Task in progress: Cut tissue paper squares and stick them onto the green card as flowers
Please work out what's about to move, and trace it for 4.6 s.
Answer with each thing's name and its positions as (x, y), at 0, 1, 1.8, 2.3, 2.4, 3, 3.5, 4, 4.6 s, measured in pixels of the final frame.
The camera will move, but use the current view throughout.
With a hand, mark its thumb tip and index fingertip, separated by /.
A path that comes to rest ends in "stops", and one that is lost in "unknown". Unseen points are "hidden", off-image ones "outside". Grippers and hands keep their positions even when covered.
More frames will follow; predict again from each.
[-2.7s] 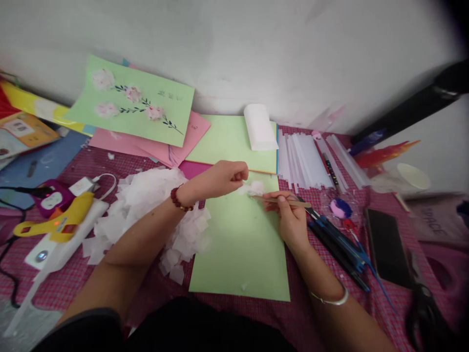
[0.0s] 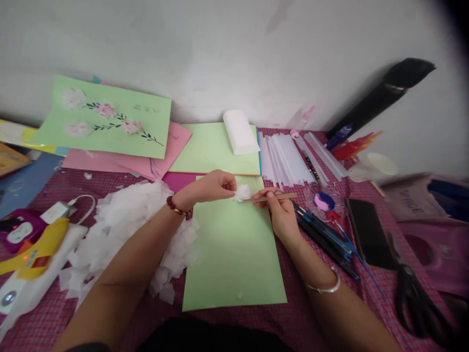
wooden stick tool: (271, 198) (280, 203) (273, 204) (263, 210) (281, 207) (269, 207) (269, 205) (248, 221) (252, 225)
white tissue square: (238, 195) (249, 195) hidden hidden hidden hidden hidden hidden hidden
white tissue square: hidden hidden hidden hidden hidden (194, 223) (213, 202) (229, 212) (240, 212)
left hand: (231, 195)/(232, 195) (244, 198)/(245, 203) (232, 174)/(231, 180) (215, 160)/(216, 166) (210, 157)/(212, 163) (187, 221)/(194, 224) (208, 206)/(213, 197) (230, 222)/(239, 205) (234, 215)/(240, 209)
right hand: (268, 191)/(261, 194) (277, 196)/(268, 197) (270, 198)/(260, 200) (262, 208)/(252, 207) (275, 201)/(266, 202) (267, 199)/(260, 201) (267, 198)/(262, 200) (236, 220)/(233, 216) (240, 217)/(243, 221)

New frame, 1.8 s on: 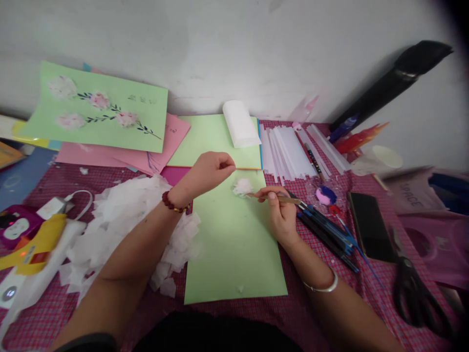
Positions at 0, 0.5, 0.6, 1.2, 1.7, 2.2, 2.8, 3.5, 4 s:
wooden stick tool: (274, 198) (264, 204) (283, 201) (270, 201) (270, 199) (249, 215) (253, 219) (262, 209) (259, 207)
white tissue square: hidden hidden hidden (194, 218) (213, 196) (230, 207) (240, 207) (222, 177) (220, 187)
left hand: (232, 168)/(232, 174) (214, 153)/(215, 158) (209, 149)/(212, 156) (186, 216)/(194, 218) (207, 201)/(212, 191) (230, 216)/(239, 199) (235, 209)/(241, 203) (219, 177)/(217, 176) (218, 186)/(220, 186)
right hand: (271, 192)/(261, 194) (263, 202)/(253, 201) (277, 195)/(268, 196) (268, 193)/(261, 195) (269, 192)/(263, 194) (236, 214)/(234, 210) (241, 212)/(244, 216) (259, 206)/(252, 210) (258, 204)/(249, 207)

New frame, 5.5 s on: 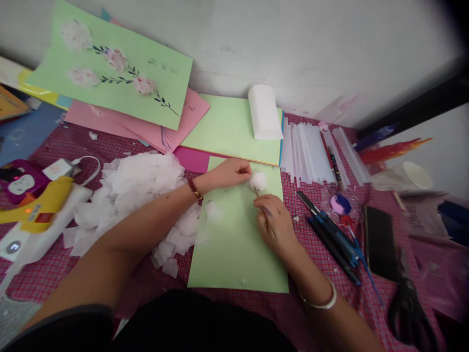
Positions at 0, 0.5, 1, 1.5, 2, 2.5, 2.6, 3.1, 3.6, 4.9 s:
wooden stick tool: (264, 211) (288, 207) (284, 206) (259, 229) (275, 219) (287, 202) (286, 200) (291, 201) (289, 200) (298, 198)
white tissue square: (213, 210) (213, 210) (213, 210) (230, 217) (203, 207) (203, 210) stops
left hand: (248, 177)/(249, 181) (231, 192)/(237, 192) (202, 203)/(201, 205) (220, 219)/(218, 217) (203, 194)/(199, 193) (230, 187)/(225, 185) (228, 184)/(226, 182) (198, 192)/(199, 196) (206, 184)/(210, 185) (247, 182)/(254, 184)
right hand: (262, 211)/(252, 208) (288, 197)/(287, 196) (279, 196)/(278, 196) (242, 224)/(236, 201) (260, 208)/(254, 203) (282, 192)/(278, 189) (281, 192)/(278, 189) (281, 191)/(280, 189) (281, 191)/(279, 189) (297, 188)/(294, 187)

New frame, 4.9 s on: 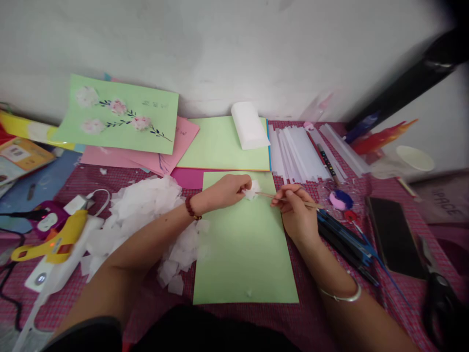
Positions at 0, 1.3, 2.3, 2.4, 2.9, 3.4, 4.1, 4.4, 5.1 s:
wooden stick tool: (288, 200) (264, 218) (307, 199) (302, 199) (292, 199) (289, 197) (284, 202) (292, 200) (292, 206)
white tissue square: (248, 194) hidden (267, 203) (261, 201) hidden hidden hidden hidden hidden
white tissue square: hidden (209, 213) (244, 196) (241, 199) (239, 207) (241, 200) (237, 187) (233, 192) (252, 194)
left hand: (240, 192)/(247, 193) (205, 217)/(217, 214) (244, 196)/(244, 195) (241, 198)/(240, 200) (233, 205)/(236, 209) (239, 202)/(241, 205) (237, 187)/(239, 181) (232, 192)/(232, 191) (246, 194)/(249, 197)
right hand: (286, 191)/(283, 190) (260, 215)/(250, 215) (303, 183)/(302, 185) (298, 184)/(297, 185) (284, 187)/(280, 188) (284, 185)/(279, 186) (282, 191)/(276, 192) (288, 188)/(283, 189) (290, 192)/(283, 194)

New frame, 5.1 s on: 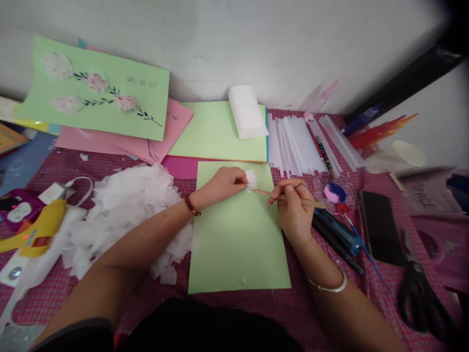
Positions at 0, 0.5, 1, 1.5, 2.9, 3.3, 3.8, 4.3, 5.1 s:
wooden stick tool: (289, 198) (273, 201) (289, 197) (281, 202) (272, 194) (272, 194) (274, 194) (284, 195) (273, 202)
white tissue square: hidden hidden hidden hidden (233, 191) (231, 189) (237, 188) (247, 182) (247, 183)
left hand: (242, 185)/(244, 189) (242, 175)/(235, 179) (228, 152)/(224, 159) (199, 146)/(209, 154) (231, 189)/(233, 191) (234, 186)/(236, 186) (232, 187)/(236, 188) (241, 188)/(240, 191) (241, 185)/(240, 189)
right hand: (287, 184)/(280, 186) (267, 191)/(258, 191) (290, 183)/(286, 184) (270, 189)/(268, 191) (273, 183)/(268, 186) (273, 182)/(269, 186) (273, 182)/(269, 185) (287, 184)/(282, 187) (268, 192)/(260, 196)

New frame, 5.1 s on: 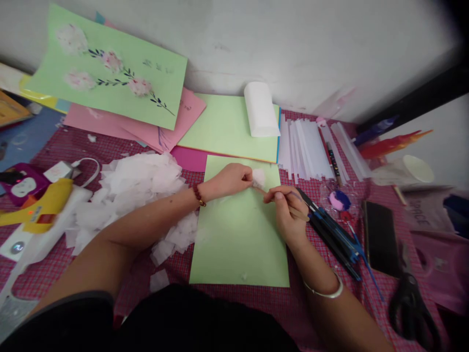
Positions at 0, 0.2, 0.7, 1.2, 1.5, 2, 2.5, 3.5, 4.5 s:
wooden stick tool: (282, 202) (279, 202) (293, 205) (281, 204) (283, 202) (283, 203) (283, 203) (281, 203) (273, 211)
white tissue square: (219, 195) (219, 195) (219, 195) (219, 195) (219, 195) (219, 195) (219, 195) (219, 195) (254, 195)
left hand: (249, 182)/(247, 187) (249, 182)/(248, 185) (243, 177)/(244, 177) (222, 190)/(227, 192) (226, 181)/(227, 181) (217, 180)/(220, 183) (218, 183)/(220, 187) (216, 187)/(221, 190) (251, 199)/(254, 193)
right hand: (278, 193)/(269, 196) (273, 195)/(264, 198) (289, 193)/(282, 194) (278, 191)/(273, 192) (281, 190)/(276, 191) (280, 191)/(275, 192) (278, 192)/(273, 193) (278, 191)/(272, 193) (254, 198)/(257, 204)

